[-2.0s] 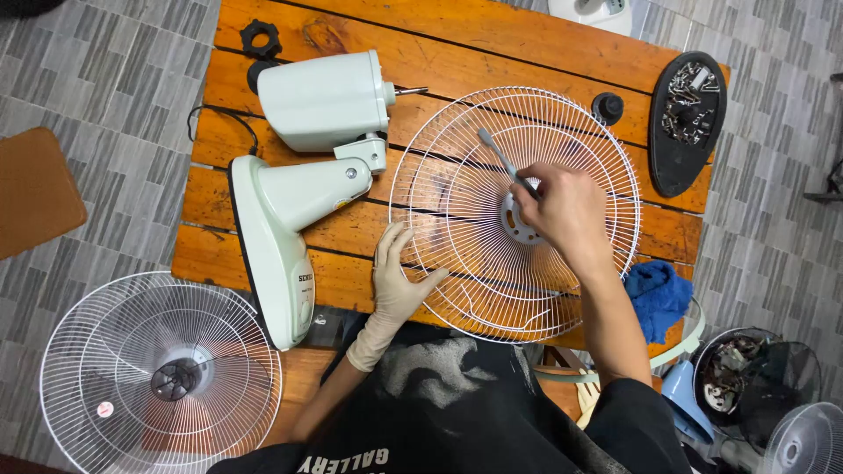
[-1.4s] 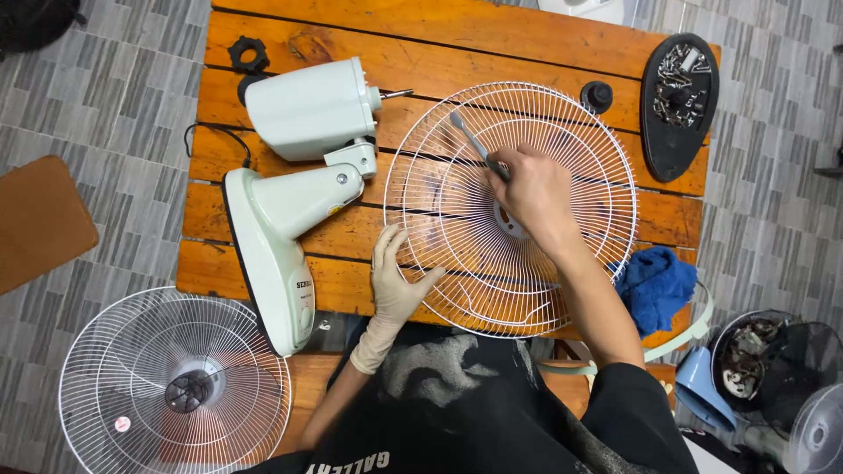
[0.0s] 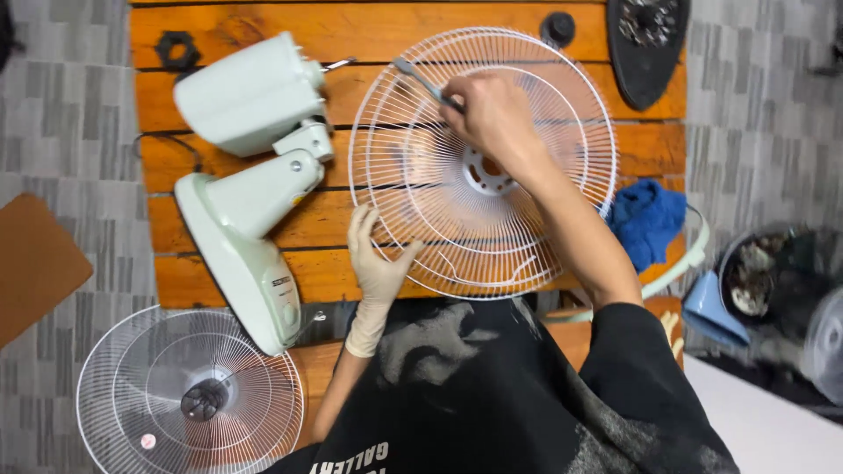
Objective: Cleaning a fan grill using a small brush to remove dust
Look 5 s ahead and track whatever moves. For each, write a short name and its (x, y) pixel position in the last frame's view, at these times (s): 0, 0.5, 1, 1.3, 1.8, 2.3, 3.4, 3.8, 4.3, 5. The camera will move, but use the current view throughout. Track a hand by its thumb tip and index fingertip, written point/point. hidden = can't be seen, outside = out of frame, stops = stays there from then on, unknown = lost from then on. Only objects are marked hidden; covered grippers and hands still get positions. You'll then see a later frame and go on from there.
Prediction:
grey toothbrush: (429, 86) (441, 95) (451, 105) (441, 98) (436, 86) (475, 99) (442, 81) (471, 107) (455, 84) (449, 88)
right hand: (443, 104)/(450, 98) (453, 111)/(464, 106) (469, 130)/(468, 119) (455, 122)/(456, 116) (452, 111)/(451, 102) (492, 124)/(489, 112) (457, 107)/(457, 97) (495, 128)/(491, 116) (472, 106)/(470, 99) (465, 115)/(466, 106)

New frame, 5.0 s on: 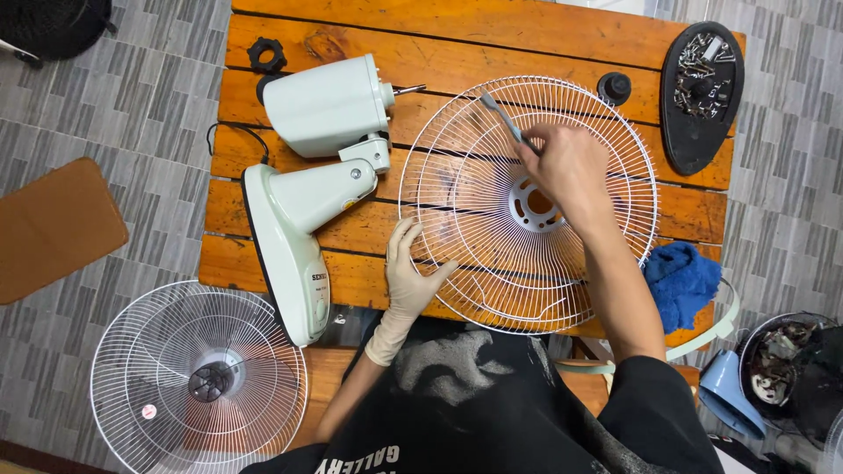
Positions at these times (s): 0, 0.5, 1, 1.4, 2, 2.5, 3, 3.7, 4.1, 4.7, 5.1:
grey toothbrush: (510, 124) (525, 123) (525, 139) (514, 114) (523, 114) (536, 143) (528, 131) (520, 116) (544, 136) (543, 141) (530, 112)
right hand: (520, 150)/(522, 142) (531, 149)/(534, 137) (531, 165)/(535, 155) (523, 138)/(523, 128) (529, 136)/(530, 128) (543, 169)/(546, 160) (533, 159)/(535, 149) (526, 145)/(528, 135) (548, 164)/(553, 153) (551, 170)/(552, 159) (533, 139)/(538, 131)

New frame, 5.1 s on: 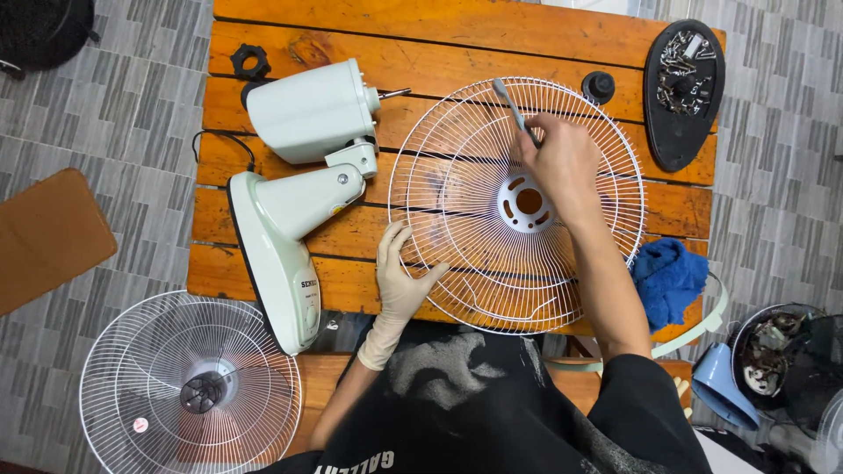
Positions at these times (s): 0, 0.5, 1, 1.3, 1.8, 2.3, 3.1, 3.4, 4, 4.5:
grey toothbrush: (516, 113) (514, 116) (533, 144) (519, 117) (542, 158) (524, 108) (524, 111) (532, 133) (536, 140) (525, 126)
left hand: (449, 264)/(411, 230) (450, 265)/(412, 230) (451, 263)/(413, 230) (450, 262)/(414, 230) (467, 227)/(461, 196) (523, 132)/(485, 80) (526, 130)/(486, 86) (525, 129)/(483, 85) (501, 114)/(486, 85) (490, 109)/(486, 86)
right hand: (520, 140)/(525, 132) (517, 141)/(522, 132) (540, 169)/(544, 160) (519, 142)/(526, 137) (548, 186)/(552, 174) (523, 134)/(528, 127) (525, 135)/(531, 129) (536, 160)/(538, 151) (538, 168)/(541, 158) (527, 159)/(532, 150)

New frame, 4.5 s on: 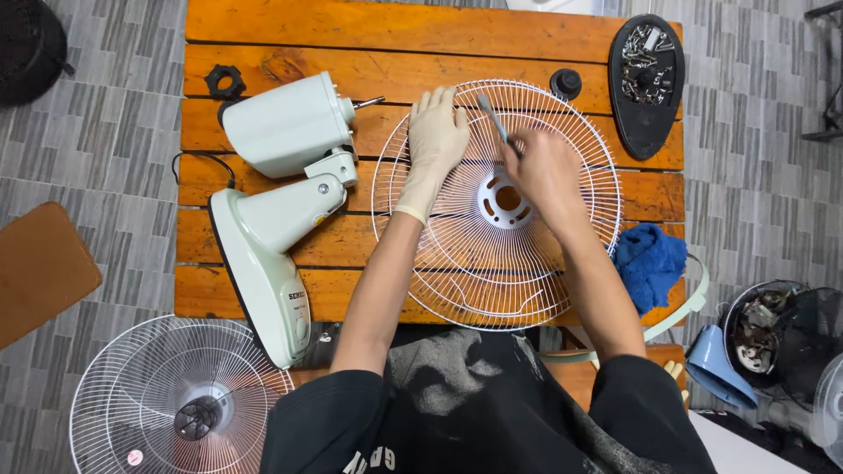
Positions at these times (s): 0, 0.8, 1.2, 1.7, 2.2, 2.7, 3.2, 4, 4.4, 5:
grey toothbrush: (498, 124) (501, 125) (497, 114) (501, 126) (523, 136) (504, 124) (499, 110) (496, 100) (520, 135) (509, 139)
left hand: (463, 111)/(458, 89) (460, 110)/(457, 89) (458, 107)/(455, 87) (458, 110)/(457, 88) (456, 110)/(455, 89) (456, 109)/(455, 88) (485, 115)/(457, 87) stops
right hand: (503, 156)/(506, 147) (503, 155)/(509, 148) (506, 133)/(501, 139) (503, 154)/(508, 149) (525, 165)/(530, 156) (502, 151)/(508, 145) (496, 139)/(501, 134) (499, 119)/(503, 121) (522, 168)/(521, 160) (511, 164)/(515, 162)

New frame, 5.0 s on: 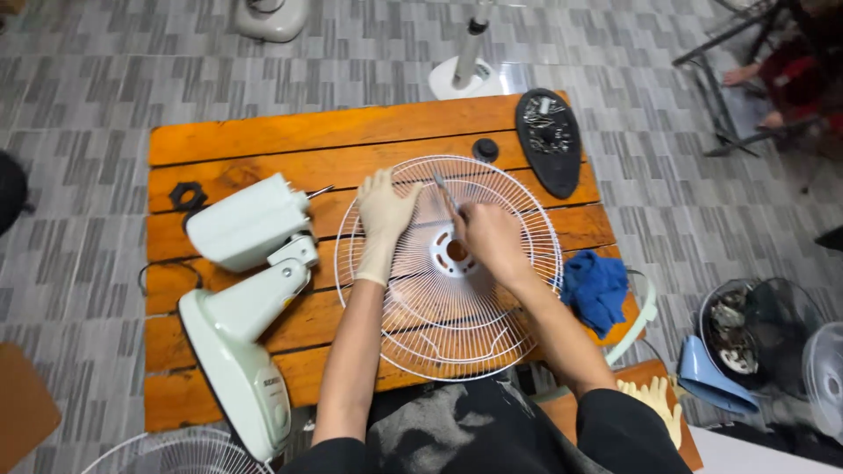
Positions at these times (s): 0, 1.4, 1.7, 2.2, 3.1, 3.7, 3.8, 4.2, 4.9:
grey toothbrush: (449, 203) (450, 191) (448, 184) (444, 169) (462, 200) (457, 183) (459, 201) (455, 174) (452, 173)
right hand: (455, 223)/(459, 221) (454, 212)/(457, 204) (452, 207)/(457, 201) (446, 189)/(452, 187) (464, 219)/(467, 207) (461, 212)/(460, 208) (462, 235)/(462, 228) (453, 194)/(452, 187) (454, 201)/(457, 197)

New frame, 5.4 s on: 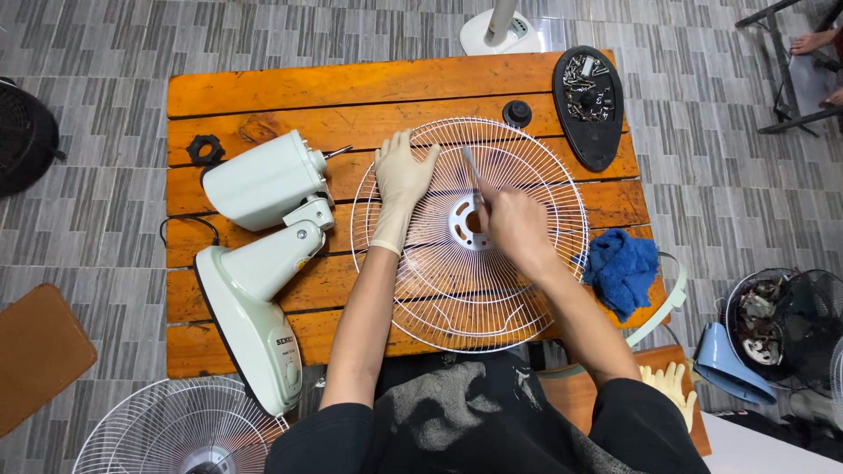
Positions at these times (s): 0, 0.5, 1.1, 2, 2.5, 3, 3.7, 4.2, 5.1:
grey toothbrush: (474, 176) (476, 153) (478, 133) (483, 139) (481, 138) (494, 164) (490, 169) (491, 163) (495, 137)
right hand: (482, 212)/(478, 193) (477, 186)/(481, 186) (481, 158)/(480, 149) (479, 166)/(481, 167) (479, 162)/(485, 170) (496, 195)/(494, 184) (489, 203)/(491, 195) (490, 196)/(487, 185) (494, 163)/(493, 148)

